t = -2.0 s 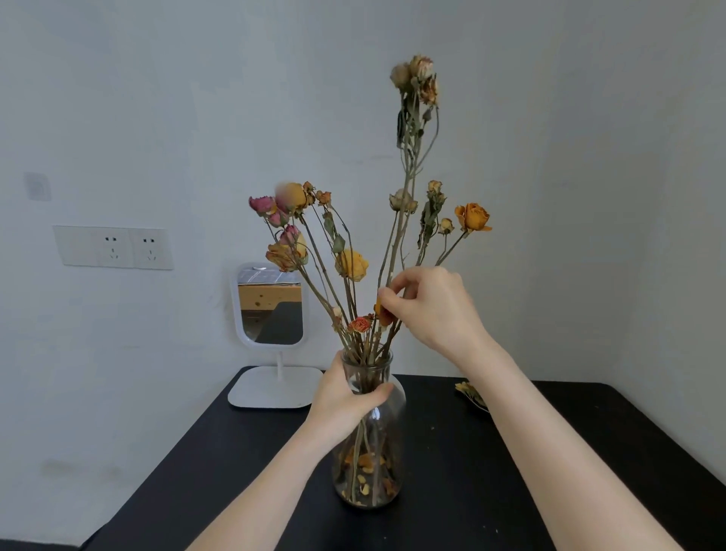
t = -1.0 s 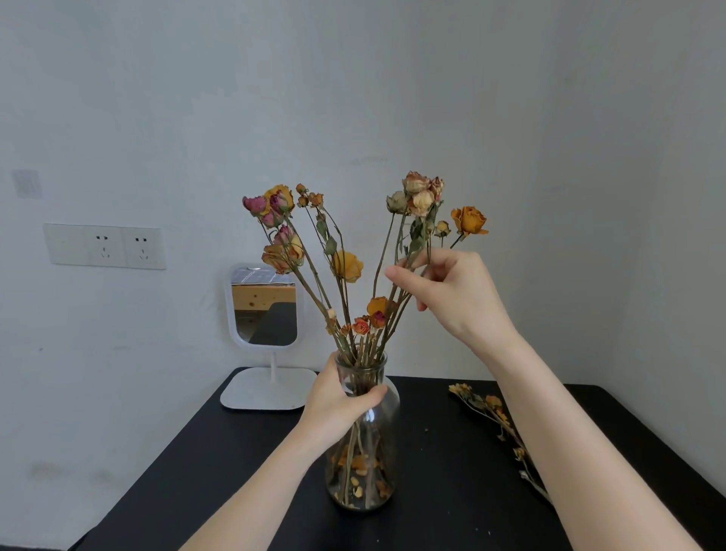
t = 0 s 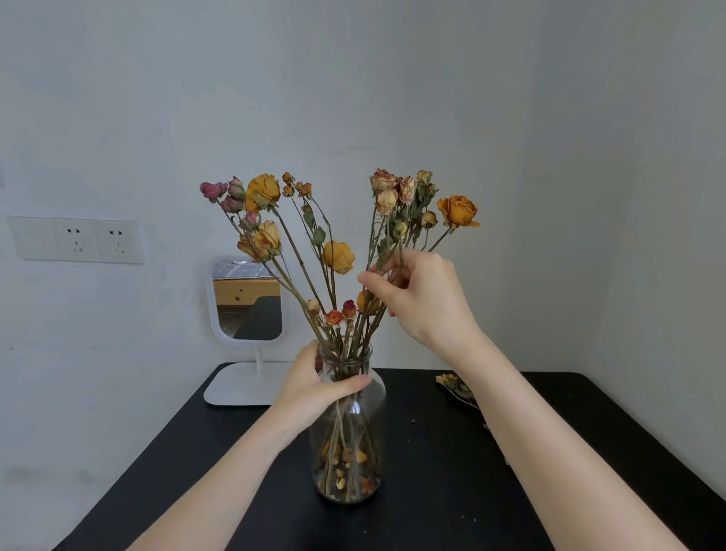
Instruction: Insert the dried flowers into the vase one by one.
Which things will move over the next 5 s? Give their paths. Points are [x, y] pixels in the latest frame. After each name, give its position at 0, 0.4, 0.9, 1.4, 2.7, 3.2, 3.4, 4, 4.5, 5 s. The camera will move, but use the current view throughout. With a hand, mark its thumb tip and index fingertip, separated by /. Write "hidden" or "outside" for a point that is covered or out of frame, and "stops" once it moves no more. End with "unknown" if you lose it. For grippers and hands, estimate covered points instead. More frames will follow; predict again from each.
thin dried stem with small red-orange flower: hidden hidden hidden [576, 482] [552, 454] [522, 386] [515, 407] [452, 371] [180, 104] [260, 107]
thin crooked dried stem with tiny bud: hidden hidden hidden [605, 529] [621, 469] [604, 424] [604, 427] [575, 432] [515, 430] [513, 428]
left hand: [373, 373]/[347, 337] [367, 371]/[346, 345] [357, 437]/[326, 422] [508, 449]/[504, 448] [520, 384]/[515, 394] [482, 315]/[498, 333] [481, 324]/[493, 346] [481, 332]/[470, 364] [191, 101]/[222, 162] [263, 108]/[289, 155]
right hand: [359, 267]/[372, 280] [349, 268]/[367, 283] [392, 287]/[396, 279] [575, 418]/[575, 415] [572, 410]/[584, 430] [570, 349]/[576, 373] [572, 348]/[576, 370] [539, 347]/[543, 366] [485, 338]/[490, 367] [482, 336]/[483, 360]

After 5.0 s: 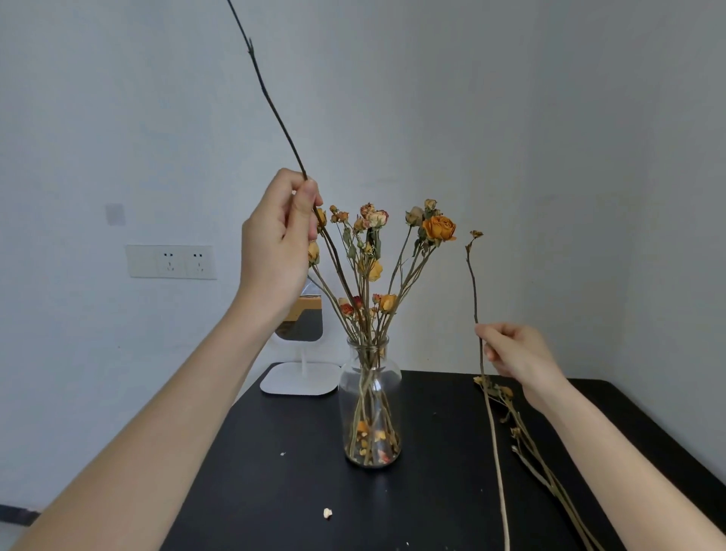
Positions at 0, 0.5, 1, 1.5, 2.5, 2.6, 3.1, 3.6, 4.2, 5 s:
thin dried stem with small red-orange flower: [306, 180] [360, 205] [369, 262] [374, 262] [369, 299] [367, 301] [374, 297] hidden hidden hidden
thin crooked dried stem with tiny bud: [485, 386] [480, 386] [471, 380] [467, 380] [461, 387] [461, 389] [464, 336] [484, 256] [487, 225] [413, 240]
left hand: [308, 178]/[322, 202] [361, 194]/[365, 216] [369, 229]/[370, 239] [380, 197]/[381, 208] [379, 238]/[381, 238] [373, 248]/[376, 248] [374, 363]/[351, 357] [387, 361]/[373, 343] [378, 361]/[355, 333] [386, 357]/[358, 326]
right hand: [476, 326]/[476, 345] [471, 330]/[472, 346] [462, 333]/[464, 349] [459, 335]/[459, 349] [451, 334]/[449, 347] [450, 334]/[447, 346] [471, 300]/[465, 304] [489, 250]/[482, 256] [484, 227]/[479, 233] [408, 246]/[405, 251]

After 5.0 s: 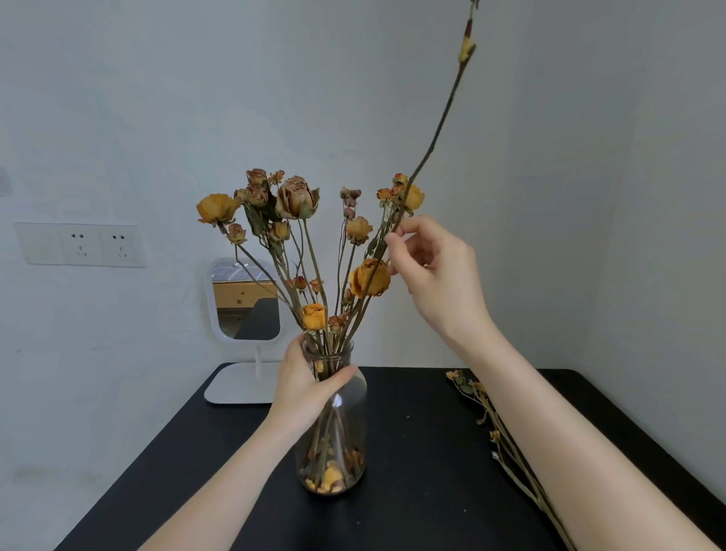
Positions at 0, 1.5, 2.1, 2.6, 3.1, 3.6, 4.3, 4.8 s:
thin crooked dried stem with tiny bud: [397, 225] [342, 293] [323, 301] [318, 303] [318, 303] [318, 303] [318, 303] hidden
short dried stem with peach bud: [518, 483] [518, 483] [518, 483] [518, 483] [518, 483] [528, 501] [487, 444] [301, 355]
leafy dried stem with pale yellow roses: [516, 454] [516, 454] [516, 454] [516, 454] [516, 454] [542, 487] [556, 431] [478, 408]
left hand: [357, 365]/[323, 327] [354, 366]/[325, 337] [353, 367]/[326, 337] [366, 441]/[351, 423] [492, 451]/[489, 459] [504, 454]/[489, 462] [457, 387]/[459, 392] [291, 344]/[303, 338]
right hand: [390, 233]/[386, 239] [340, 236]/[342, 253] [316, 254]/[317, 258] [405, 277]/[395, 268] [540, 435]/[537, 437] [505, 449]/[514, 462] [526, 396]/[522, 404] [465, 374]/[462, 379]

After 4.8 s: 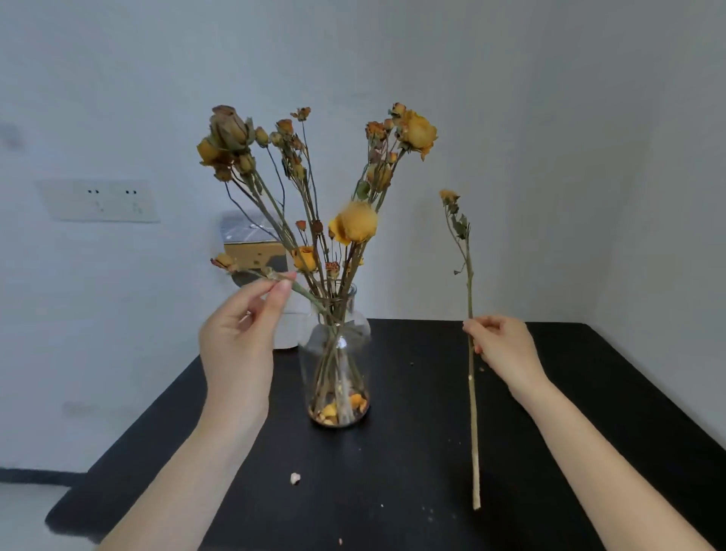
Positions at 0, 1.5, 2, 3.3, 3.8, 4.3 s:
short dried stem with peach bud: [289, 284] [319, 280] [319, 290] hidden hidden hidden
leafy dried stem with pale yellow roses: [471, 347] [443, 340] [433, 321] [447, 165] [410, 163] [406, 165]
left hand: [284, 278]/[294, 271] [319, 235]/[311, 233] [317, 286]/[287, 282] [349, 312]/[324, 285] stops
right hand: [464, 320]/[462, 325] [436, 314]/[435, 318] [428, 298]/[425, 303] [435, 174]/[420, 182] [394, 178]/[385, 190] [390, 179]/[385, 196]

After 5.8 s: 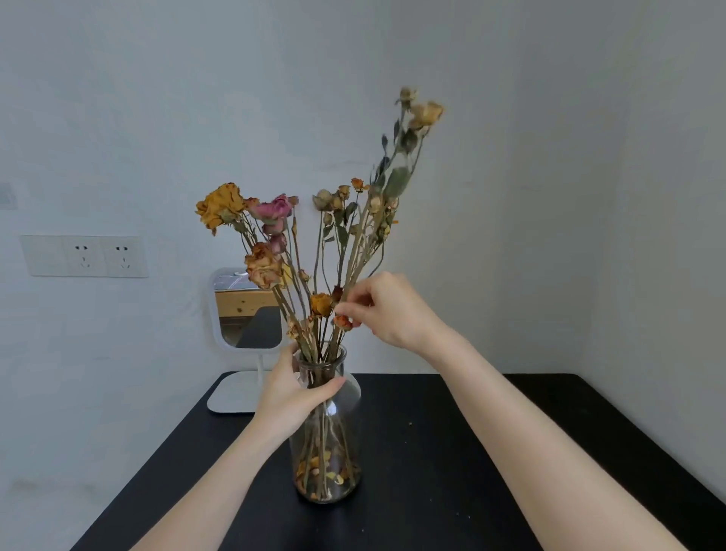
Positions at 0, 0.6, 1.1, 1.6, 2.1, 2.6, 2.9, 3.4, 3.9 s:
clear glass vase: [327, 432] [328, 434] [333, 435] [343, 433] stops
leafy dried stem with pale yellow roses: [352, 278] [331, 292] [346, 310] stops
long dried stem with orange rosebud: hidden hidden hidden [563, 506] [566, 530] [459, 316] [502, 215] [537, 190] [448, 217]
bunch of dried roses: [309, 256] [308, 255] [318, 258] [327, 260] stops
left hand: [346, 378]/[317, 340] [345, 381]/[318, 342] [357, 381]/[330, 346] [362, 377]/[331, 346] stops
right hand: [334, 303]/[342, 317] [314, 290]/[323, 296] [330, 302]/[333, 292] [495, 413]/[501, 410] [522, 471]/[530, 472] [454, 292]/[453, 301] [494, 219]/[494, 235] [534, 190]/[535, 209] [441, 223]/[437, 240]

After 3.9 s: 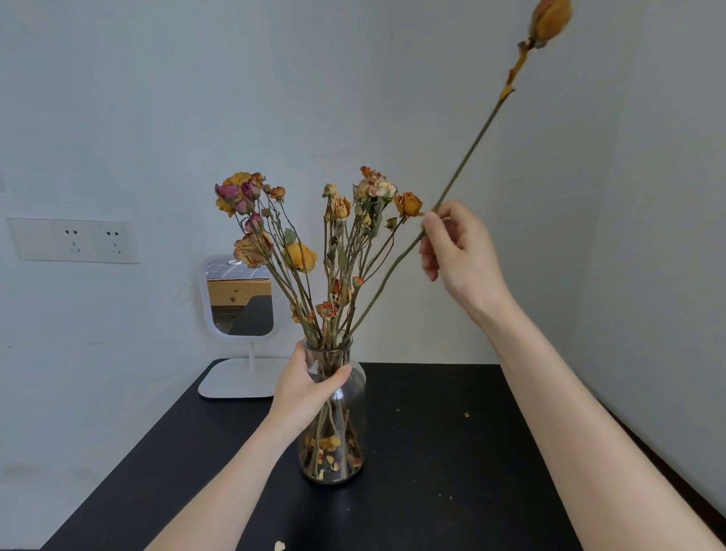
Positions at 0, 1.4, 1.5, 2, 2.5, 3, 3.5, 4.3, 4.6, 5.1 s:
clear glass vase: [332, 416] [332, 416] [332, 416] [332, 416] [332, 416] [332, 416] [332, 416] [331, 413] [353, 356] [372, 353]
thin crooked dried stem with tiny bud: [306, 286] [306, 286] [306, 286] [306, 286] [306, 286] [301, 277] [296, 269] [311, 285] [333, 238] [361, 253]
leafy dried stem with pale yellow roses: [331, 295] [331, 295] [331, 295] [331, 295] [331, 295] [319, 274] [336, 268] hidden hidden hidden
long dried stem with orange rosebud: [437, 207] [355, 297] [355, 293] [360, 290] [351, 300] [355, 274] [358, 274] [367, 294] [386, 249] [403, 265]
bunch of dried roses: [319, 248] [319, 248] [319, 248] [319, 248] [319, 248] [306, 219] [319, 224] [328, 242] [352, 196] [378, 226]
left hand: [351, 364]/[323, 338] [354, 366]/[328, 339] [353, 366]/[327, 338] [353, 366]/[325, 338] [341, 355]/[325, 331] [317, 311]/[316, 298] [326, 319]/[320, 301] [350, 445]/[320, 382] [368, 379]/[335, 331] [385, 372]/[355, 335]
right hand: [430, 212]/[425, 229] [355, 287]/[354, 297] [354, 277]/[354, 293] [360, 281]/[356, 298] [349, 337]/[355, 324] [338, 308]/[338, 297] [331, 316]/[330, 309] [315, 367]/[326, 342] [339, 314]/[348, 295] [360, 318]/[369, 302]

